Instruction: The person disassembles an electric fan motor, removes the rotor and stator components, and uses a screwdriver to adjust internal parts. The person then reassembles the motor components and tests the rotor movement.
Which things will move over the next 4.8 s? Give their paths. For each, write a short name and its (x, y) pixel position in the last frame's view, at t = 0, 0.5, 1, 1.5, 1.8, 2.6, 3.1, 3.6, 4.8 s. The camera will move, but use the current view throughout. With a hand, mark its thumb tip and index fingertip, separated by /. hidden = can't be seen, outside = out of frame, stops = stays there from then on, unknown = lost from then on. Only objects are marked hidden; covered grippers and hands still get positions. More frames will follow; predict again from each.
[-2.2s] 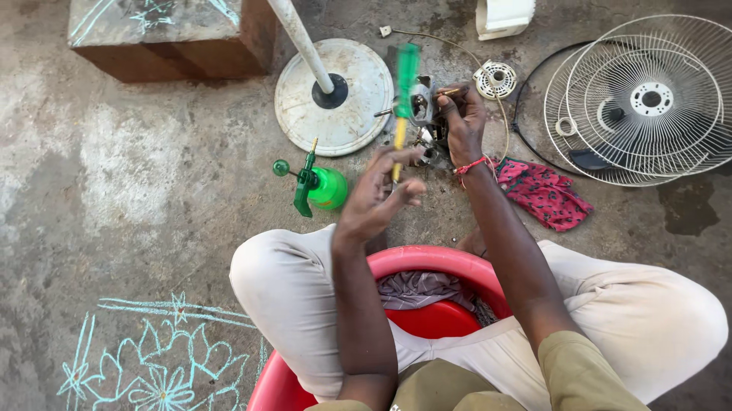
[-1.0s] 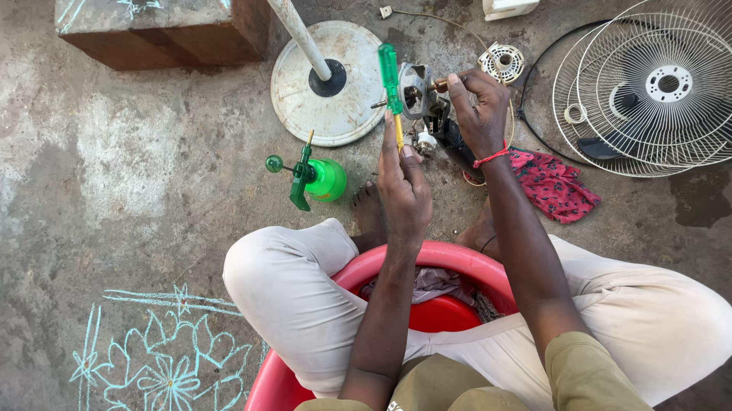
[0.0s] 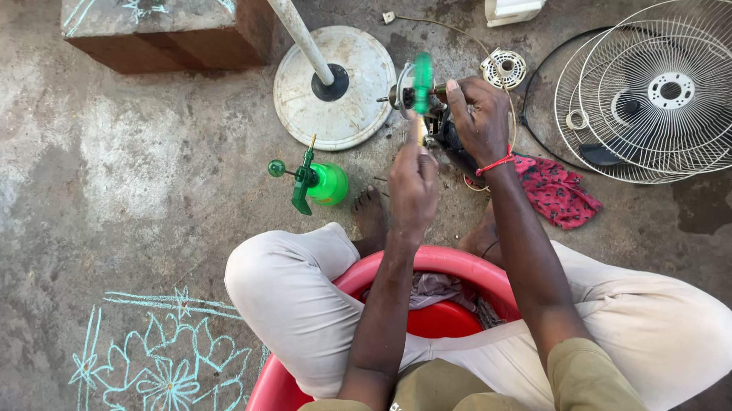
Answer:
green-handled screwdriver: (421, 97) (432, 104) (436, 112) (465, 221) stops
rotor with metal shaft: (404, 96) (404, 98) (406, 98) (404, 101) (408, 99) (410, 106) (412, 109) (412, 103) (406, 96)
silver motor housing: (408, 90) (410, 91) (414, 90) (409, 94) (404, 97) (406, 104) (410, 105) (410, 100) (404, 92)
left hand: (424, 150)/(408, 109) (440, 158)/(418, 118) (428, 160)/(424, 133) (415, 199)/(399, 184) (415, 131)/(383, 76) (425, 131)/(412, 91) (428, 134)/(418, 97) (427, 130)/(417, 99) (423, 119)/(410, 86)
right hand: (451, 83)/(447, 91) (452, 82)/(450, 92) (456, 81)/(453, 88) (447, 85)/(443, 90) (445, 84)/(439, 93) (431, 104)/(434, 96) (437, 105)/(437, 99) (437, 100)/(438, 97) (426, 210)/(430, 207)

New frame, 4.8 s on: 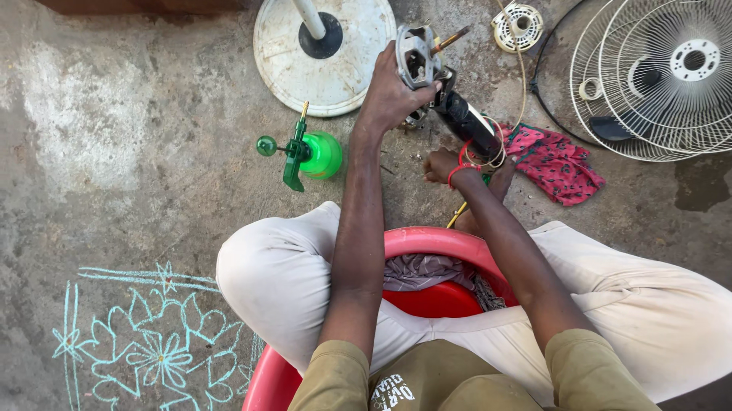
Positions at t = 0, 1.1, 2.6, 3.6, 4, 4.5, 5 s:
rotor with metal shaft: (419, 60) (424, 66) (386, 77) (405, 81) (404, 102) (413, 95) (440, 87)
silver motor housing: (416, 56) (420, 66) (451, 63) (424, 14) outside (489, 12) (475, 65)
black fan neck tube: (468, 122) (459, 122) (480, 150) (461, 85) (489, 58) (523, 71) (551, 171)
left hand: (437, 89)/(423, 48) (434, 109)/(427, 52) (395, 91)/(392, 77) (422, 81)/(422, 71) (404, 82)/(410, 74) (402, 85)/(413, 67) (437, 80)/(451, 65)
right hand: (426, 182)/(430, 178) (452, 157)/(466, 154) (433, 102)/(456, 32) (452, 113)/(476, 75) (476, 94)/(498, 60) (508, 107)/(532, 70) (492, 60)/(488, 51)

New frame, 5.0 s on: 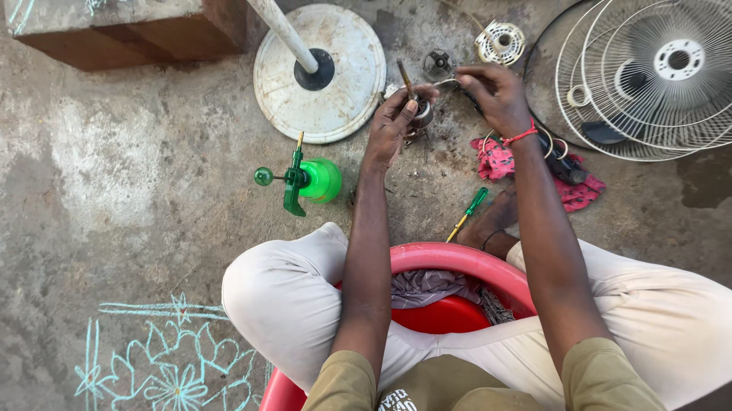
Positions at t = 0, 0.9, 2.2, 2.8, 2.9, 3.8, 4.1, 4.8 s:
rotor with metal shaft: (417, 110) (426, 135) (443, 109) (443, 106) (441, 105) (443, 111) (447, 105) (439, 111)
left hand: (414, 103)/(426, 89) (422, 127)/(441, 114) (451, 138)/(442, 86) (460, 136)/(437, 90) (459, 131)/(434, 86) (474, 128)/(447, 80) (471, 113)/(452, 82) (466, 116)/(450, 97)
right hand: (464, 82)/(461, 75) (439, 115)/(441, 101) (490, 87)/(484, 85) (489, 87)/(495, 69) (492, 83)/(494, 75) (493, 74)/(496, 70) (492, 72)/(497, 73) (482, 72)/(485, 66)

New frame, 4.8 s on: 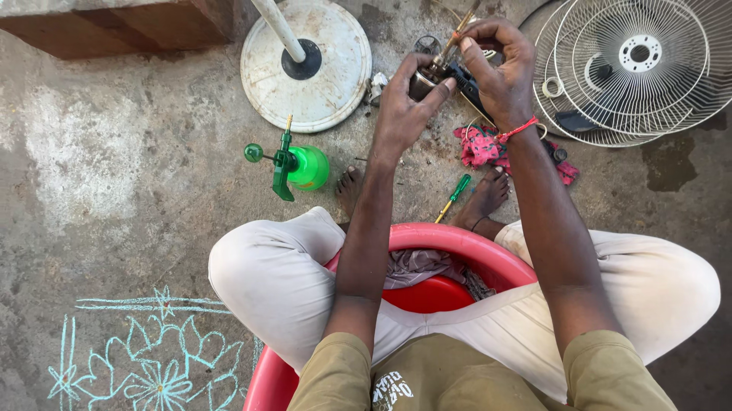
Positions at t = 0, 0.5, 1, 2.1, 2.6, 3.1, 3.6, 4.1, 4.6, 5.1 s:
left hand: (452, 86)/(437, 69) (443, 79)/(444, 53) (427, 66)/(438, 66) (428, 61)/(439, 65) (437, 68)/(439, 67) (432, 68)/(435, 64) (431, 70)/(435, 66) (423, 64)/(420, 56) (439, 70)/(432, 60) (433, 70)/(435, 62)
right hand: (467, 43)/(469, 37) (474, 38)/(474, 34) (464, 39)/(464, 34) (453, 51)/(456, 46) (456, 51)/(456, 48) (450, 59)/(452, 54) (452, 61)/(455, 51) (465, 44)/(460, 41) (449, 60)/(450, 52) (458, 52)/(457, 51)

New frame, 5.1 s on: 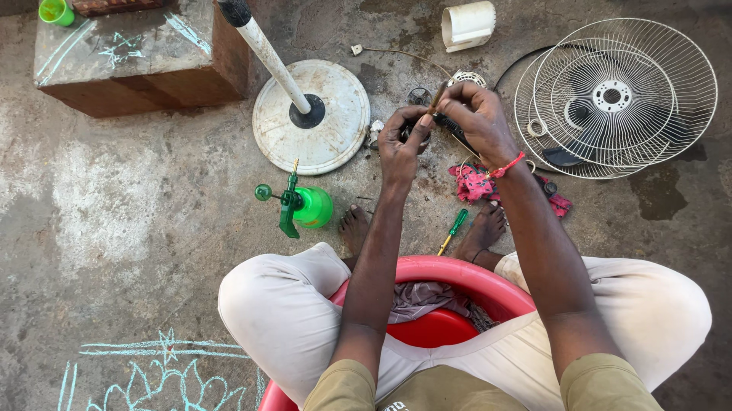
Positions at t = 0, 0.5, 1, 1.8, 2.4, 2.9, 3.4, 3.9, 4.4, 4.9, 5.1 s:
left hand: (424, 118)/(426, 112) (428, 119)/(422, 111) (435, 121)/(426, 109) (427, 116)/(432, 111) (429, 115)/(428, 109) (424, 115)/(427, 110) (425, 114)/(424, 108) (427, 116)/(421, 112) (437, 117)/(427, 113) (440, 121)/(429, 110) (441, 122)/(434, 109)

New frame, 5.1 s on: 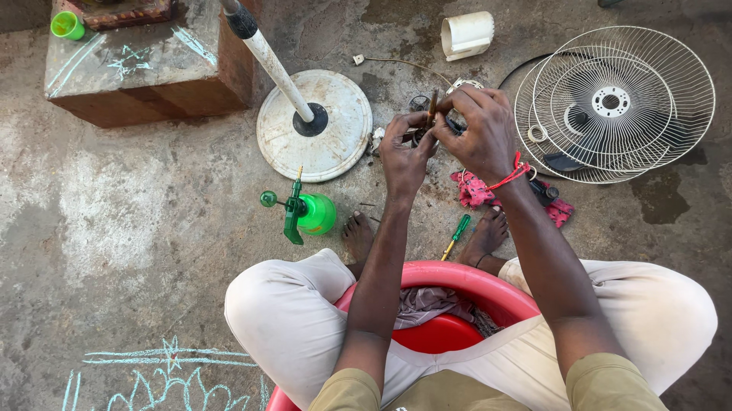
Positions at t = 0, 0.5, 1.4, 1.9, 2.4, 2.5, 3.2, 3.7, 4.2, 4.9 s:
rotor with metal shaft: (424, 131) (436, 130) (427, 130) (426, 129) (424, 139) (427, 141) (438, 140) (430, 141) (426, 138) (433, 167)
left hand: (439, 129)/(432, 116) (451, 147)/(440, 111) (448, 136)/(421, 112) (448, 132)/(422, 113) (443, 145)/(427, 126) (447, 149)/(431, 129) (455, 147)/(437, 129) (454, 144)/(434, 130) (454, 141)/(432, 126) (450, 195)/(452, 153)
right hand: (436, 119)/(444, 111) (452, 120)/(453, 110) (455, 121)/(452, 103) (441, 121)/(449, 111) (439, 141)/(446, 128) (442, 137)/(449, 126) (493, 95)/(469, 116) (446, 131)/(446, 103) (426, 143)/(426, 123) (443, 169)/(435, 160)

